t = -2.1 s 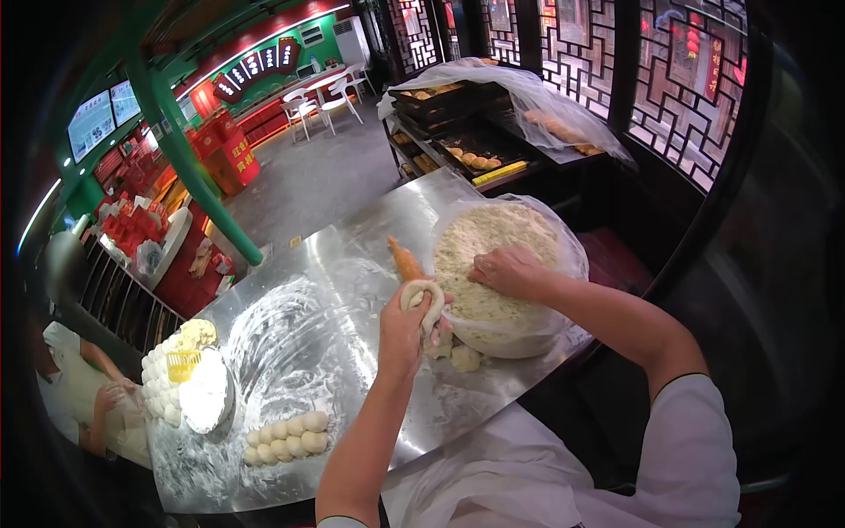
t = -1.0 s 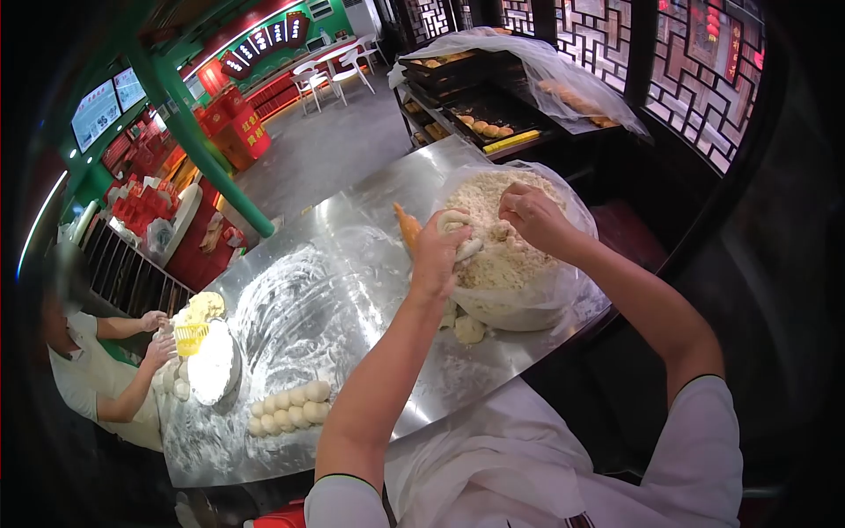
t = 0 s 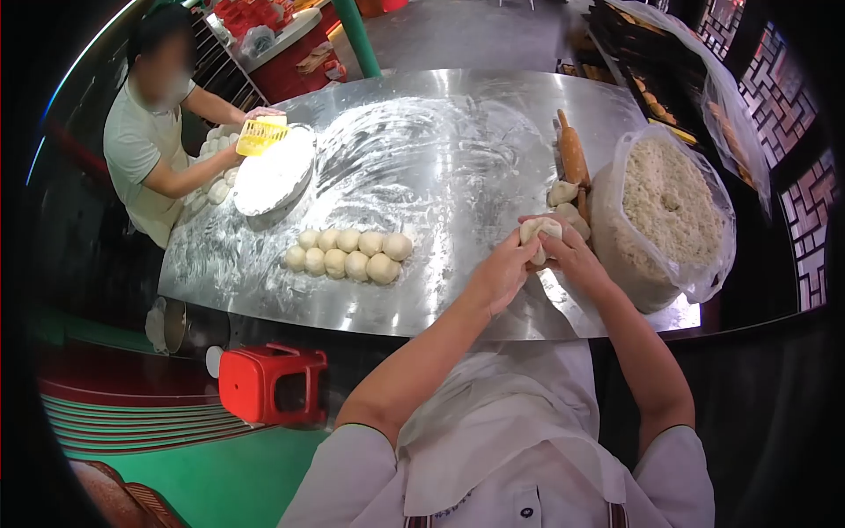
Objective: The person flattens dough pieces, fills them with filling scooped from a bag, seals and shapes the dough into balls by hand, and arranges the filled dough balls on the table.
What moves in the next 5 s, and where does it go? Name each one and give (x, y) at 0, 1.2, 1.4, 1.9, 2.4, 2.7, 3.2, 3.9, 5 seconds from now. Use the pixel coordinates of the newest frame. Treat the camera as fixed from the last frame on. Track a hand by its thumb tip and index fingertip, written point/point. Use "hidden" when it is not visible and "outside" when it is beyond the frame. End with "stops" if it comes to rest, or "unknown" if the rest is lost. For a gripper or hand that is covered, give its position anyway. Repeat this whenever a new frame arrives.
dough piece: (540, 238) (519, 270) (519, 257) (509, 263) (489, 259) (483, 289) (449, 271) (326, 223) (328, 221)
dough piece: (568, 215) (568, 215) (568, 215) (568, 215) (568, 215) (568, 215) (568, 215) (568, 215) (484, 275)
left hand: (535, 233)/(549, 225) (509, 242)/(538, 259) (498, 239)/(529, 264) (505, 247)/(514, 243) (483, 227)/(494, 247) (483, 236)/(498, 263) (442, 238)/(460, 258) (325, 201)/(316, 211) (485, 282)/(479, 269)
right hand: (542, 233)/(531, 216) (513, 255)/(524, 249) (508, 259)/(518, 248) (514, 222)/(515, 205) (496, 264)/(483, 271) (489, 266)/(492, 266) (509, 253)/(511, 250) (566, 289)/(570, 281) (572, 290)/(574, 286)

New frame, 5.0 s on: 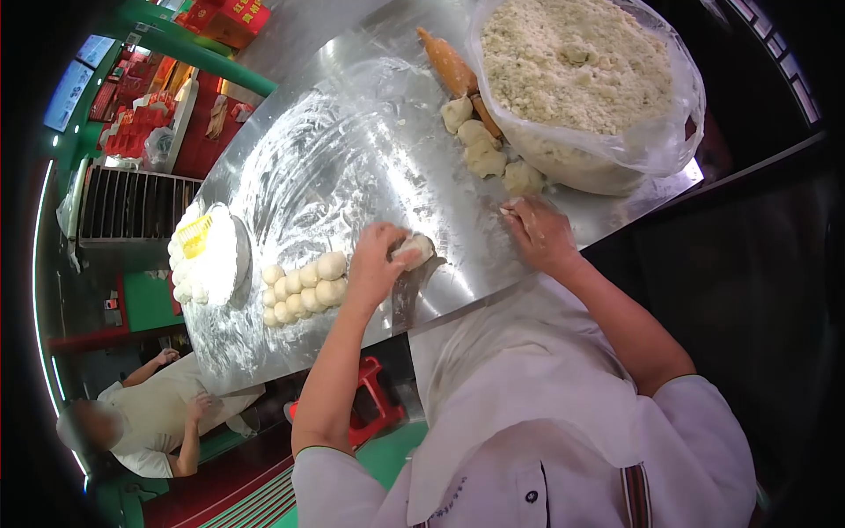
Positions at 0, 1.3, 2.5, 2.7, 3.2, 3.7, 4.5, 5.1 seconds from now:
dough piece: (413, 249) (328, 254) (400, 238) (443, 159) (540, 33) (527, 35) (487, 52) (381, 234)
left hand: (416, 258)/(407, 246) (308, 254)/(316, 230) (401, 231)/(397, 205) (454, 143)/(462, 133) (536, 9)/(532, 20) (538, 31)/(530, 18) (442, 32)/(486, 31) (396, 230)/(408, 212)
right hand: (510, 219)/(511, 213) (388, 346)/(380, 325) (540, 87)/(558, 60) (543, 74)/(558, 56) (585, 57)/(571, 20) (589, 50)/(589, 43) (502, 95)/(493, 25) (389, 229)/(373, 206)

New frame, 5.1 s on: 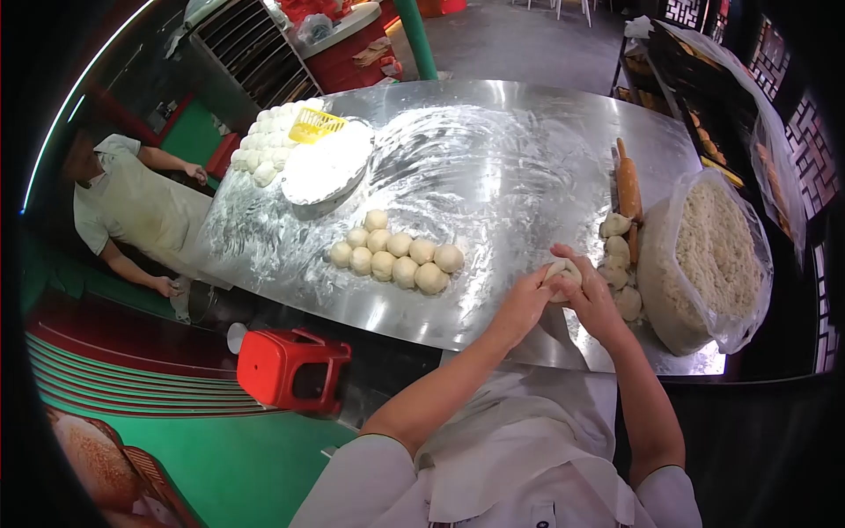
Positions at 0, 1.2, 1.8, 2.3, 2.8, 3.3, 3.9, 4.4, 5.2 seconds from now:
dough piece: (562, 276) (535, 298) (531, 317) (469, 225) (427, 224) (396, 223) stops
dough piece: (613, 276) (613, 276) (613, 276) (613, 276) (613, 276) (615, 272) (576, 223) (580, 214) (552, 303)
left hand: (561, 280)/(570, 272) (499, 247)/(521, 237) (535, 266)/(552, 290) (478, 214)/(476, 212) (428, 213)/(419, 211) (613, 279)/(618, 255) (585, 229)/(585, 217) (583, 225)/(586, 212) (554, 311)/(563, 295)
right hand: (565, 276)/(561, 251) (530, 285)/(524, 274) (536, 287)/(533, 288) (580, 306)/(583, 303) (599, 315)/(602, 313) stops

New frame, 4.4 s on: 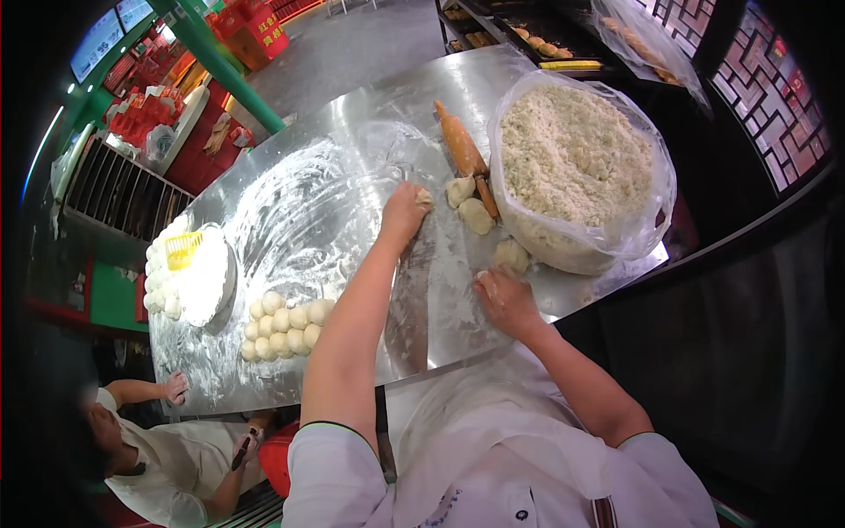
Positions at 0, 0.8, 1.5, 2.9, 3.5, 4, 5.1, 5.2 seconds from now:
dough piece: (421, 199) (429, 302) hidden (364, 321) (371, 313) (374, 312) (388, 309) (376, 316)
left hand: (427, 209)/(424, 196) (430, 310)/(430, 292) (463, 279)/(449, 241) (365, 314)/(367, 300) (382, 317)/(374, 294) (384, 314)/(378, 295) (397, 314)/(393, 299) (384, 316)/(377, 296)
right hand: (480, 288)/(484, 286) (481, 289)/(484, 286) (480, 288)/(480, 280) (436, 342)/(422, 317) (436, 329)/(424, 296) (435, 325)/(423, 294) (470, 263)/(451, 240) (508, 195)/(502, 180)

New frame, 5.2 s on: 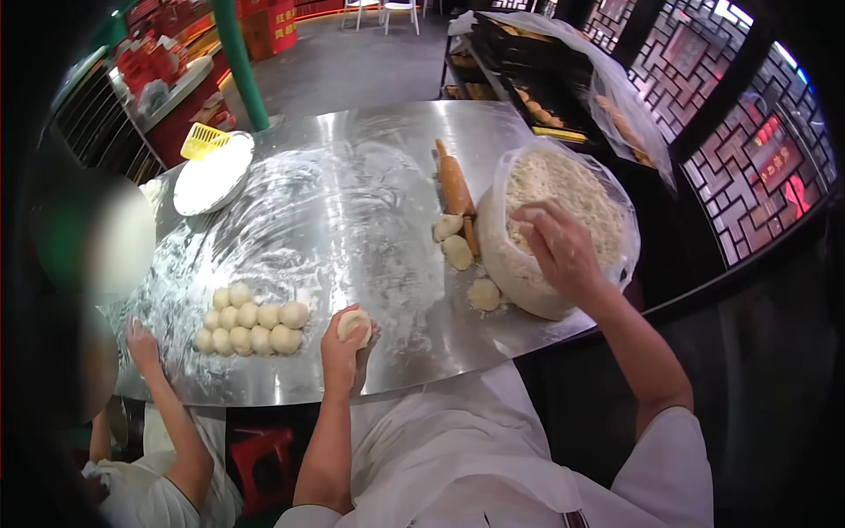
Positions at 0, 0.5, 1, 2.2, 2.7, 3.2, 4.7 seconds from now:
dough piece: (354, 327) (353, 327) (355, 326) (460, 254) (551, 205) (540, 202) (582, 205)
left hand: (362, 328)/(358, 308) (362, 330)/(357, 309) (359, 329)/(356, 312) (471, 242)/(476, 234) (571, 196)/(561, 196) (553, 200)/(549, 186) (589, 197)/(594, 208)
right hand: (523, 232)/(520, 220) (510, 186)/(515, 171) (523, 221)/(526, 205) (566, 237)/(558, 211) (578, 223)/(578, 198) (580, 216)/(584, 204) (588, 204)/(583, 192)

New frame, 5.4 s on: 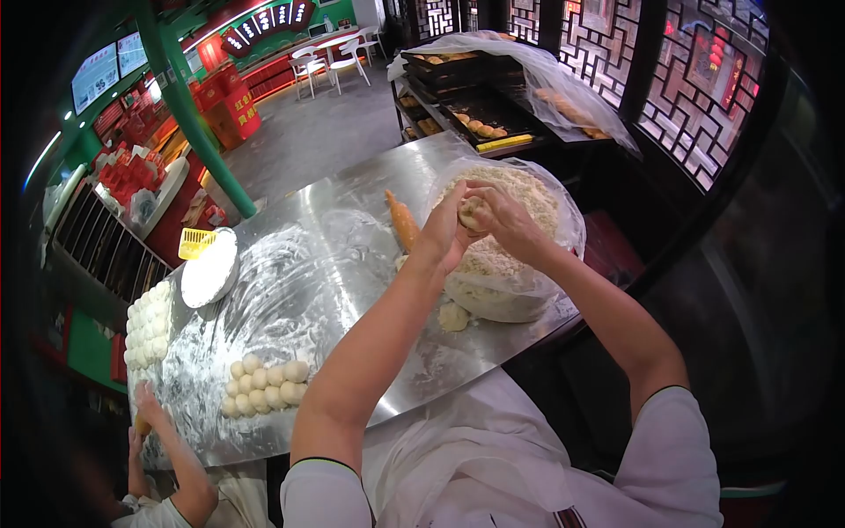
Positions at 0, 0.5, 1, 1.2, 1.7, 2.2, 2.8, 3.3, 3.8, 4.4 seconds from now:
dough piece: (473, 213) (487, 214) (401, 256) (351, 299) (329, 328) (342, 354) (269, 333) (271, 343) (272, 352) (272, 352)
dough piece: (453, 317) (453, 317) (453, 317) (453, 317) (453, 317) (453, 317) (453, 317) (453, 317) (453, 316) (368, 359)
left hand: (465, 183)/(485, 189) (467, 179)/(495, 209) (375, 229)/(410, 210) (335, 264)/(358, 278) (316, 293)/(343, 300) (340, 309)/(369, 321) (276, 313)/(276, 311) (299, 329)/(294, 319) (450, 311)/(444, 292) (373, 362)/(366, 346)
right hand: (475, 210)/(473, 194) (482, 202)/(490, 197) (413, 195)/(404, 191) (364, 263)/(360, 253) (342, 325)/(344, 334) (359, 329)/(366, 328) (417, 343)/(411, 338) (454, 334)/(449, 319) (474, 330)/(471, 318) (422, 338)/(417, 331)

